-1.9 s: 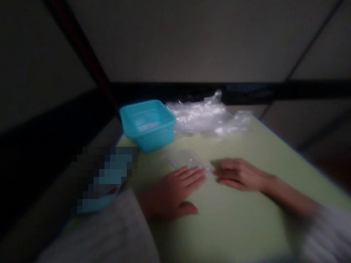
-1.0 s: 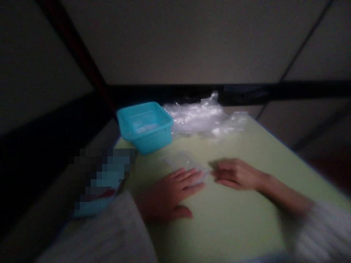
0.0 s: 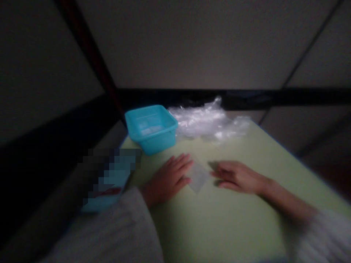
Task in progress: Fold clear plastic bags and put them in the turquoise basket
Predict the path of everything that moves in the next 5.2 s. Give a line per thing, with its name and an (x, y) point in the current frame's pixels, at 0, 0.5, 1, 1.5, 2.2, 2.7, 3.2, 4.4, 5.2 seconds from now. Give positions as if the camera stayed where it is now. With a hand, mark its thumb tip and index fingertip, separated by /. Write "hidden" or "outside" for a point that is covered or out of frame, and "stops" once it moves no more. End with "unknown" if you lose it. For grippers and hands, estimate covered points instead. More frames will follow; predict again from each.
folded clear plastic bag: (196, 174) (193, 172) (195, 172) (190, 167) (193, 171) (192, 168) (191, 168) (207, 174) (210, 168)
left hand: (189, 179)/(194, 163) (180, 171)/(177, 155) (200, 203)/(205, 174) unknown
right hand: (219, 188)/(210, 176) (219, 192)/(214, 184) (219, 184)/(215, 178) (219, 192)/(209, 181) (217, 186)/(208, 183) (210, 186)/(212, 186) (208, 182)/(212, 183) (224, 174)/(223, 180) (221, 153)/(224, 158)

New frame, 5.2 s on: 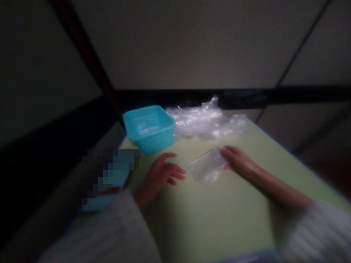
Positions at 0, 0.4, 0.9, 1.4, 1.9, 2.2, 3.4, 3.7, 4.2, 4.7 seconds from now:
folded clear plastic bag: (207, 166) (207, 167) (199, 187) (199, 187) (199, 187) (199, 187) (197, 183) (198, 180) (199, 183) (198, 177)
left hand: (181, 164)/(177, 157) (180, 163)/(177, 157) (175, 164)/(174, 157) (176, 168)/(177, 160) (180, 178)/(185, 163) (184, 189)/(190, 167) (191, 209)/(196, 188) (195, 210)/(197, 188) (191, 188)/(195, 187) (190, 188)/(189, 190)
right hand: (219, 151)/(222, 156) (223, 156)/(223, 158) (285, 253)/(226, 236) (225, 180)/(223, 178) (218, 180)/(220, 181) (215, 185)/(221, 188) (220, 206)/(220, 210) (222, 201)/(222, 205) (219, 207)/(210, 194) (212, 182)/(212, 182)

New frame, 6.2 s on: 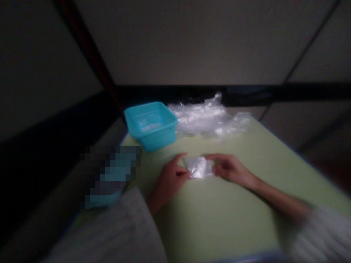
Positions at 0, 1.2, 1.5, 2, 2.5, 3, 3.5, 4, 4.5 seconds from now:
left hand: (189, 174)/(187, 155) (187, 170)/(186, 156) (205, 185)/(204, 162) (204, 189)/(201, 167) (202, 195)/(203, 168) (201, 203)/(207, 174) (200, 202)/(201, 169) (200, 206)/(202, 171) (198, 208)/(206, 176)
right hand: (212, 172)/(204, 162) (208, 194)/(200, 164) (203, 192)/(198, 162) (203, 195)/(197, 163) (204, 197)/(198, 164) (204, 196)/(199, 162) (205, 197)/(197, 163) stops

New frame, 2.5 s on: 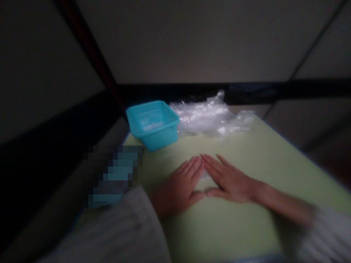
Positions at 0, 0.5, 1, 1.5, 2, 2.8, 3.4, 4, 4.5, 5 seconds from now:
left hand: (204, 195)/(206, 167) (203, 203)/(209, 174) (202, 202)/(203, 168) (203, 206)/(205, 170) (201, 208)/(208, 176) (195, 197)/(200, 166) (194, 167)/(193, 180) (187, 158)/(188, 154) (154, 143)/(160, 134) (156, 142)/(156, 135)
right hand: (206, 196)/(200, 163) (207, 196)/(201, 161) (208, 197)/(199, 162) (209, 199)/(200, 163) (209, 198)/(200, 163) (214, 176)/(211, 177) (209, 155)/(212, 156) (208, 164)/(208, 165) (207, 169)/(209, 174) (207, 169)/(209, 173)

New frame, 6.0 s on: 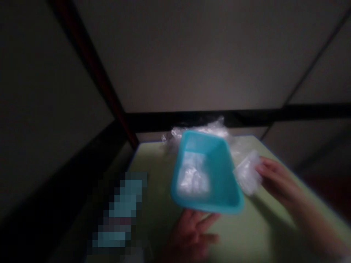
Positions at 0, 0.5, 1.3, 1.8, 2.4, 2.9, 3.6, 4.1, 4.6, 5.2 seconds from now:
folded clear plastic bag: (248, 172) (206, 164) (203, 170) (201, 174) (201, 176) (182, 170) (156, 161) stops
turquoise plastic basket: (206, 173) (214, 183) (215, 183) (215, 183) (216, 183) (216, 182) (214, 181) (213, 182) (187, 172) (162, 160)
left hand: (202, 251)/(203, 196) (198, 240)/(207, 202) (194, 242)/(209, 200) (193, 243)/(210, 201) (193, 244)/(213, 202) (198, 240)/(213, 204) (202, 233)/(207, 219) (215, 254)/(221, 232) (203, 248)/(210, 233) (177, 196)/(179, 184)
right hand: (255, 168)/(252, 170) (207, 162)/(212, 164) (206, 162)/(203, 162) (207, 171)/(208, 174) (212, 176)/(203, 178) unknown

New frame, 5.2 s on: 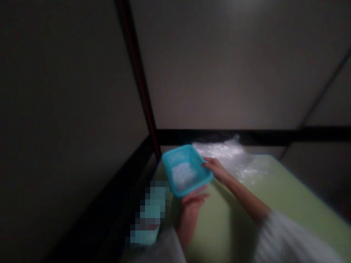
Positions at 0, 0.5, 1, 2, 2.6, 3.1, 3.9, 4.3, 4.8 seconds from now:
loose clear plastic bag: hidden hidden (251, 169) (221, 196) (226, 206) (232, 213) (234, 215) (235, 218) (238, 216)
left hand: (204, 201)/(205, 191) (200, 195)/(200, 184) (211, 208)/(213, 207) (211, 205)/(208, 192) (217, 210)/(220, 216) (219, 213)/(222, 217) (210, 203)/(213, 204) (217, 213)/(219, 211) (212, 206)/(211, 208)
right hand: (201, 165)/(195, 161) (220, 166)/(217, 164) (240, 167)/(238, 158) (236, 220)/(226, 215) (247, 216)/(236, 207) (240, 215)/(236, 211) (245, 196)/(248, 203) (243, 199)/(246, 203) (247, 192)/(250, 195)

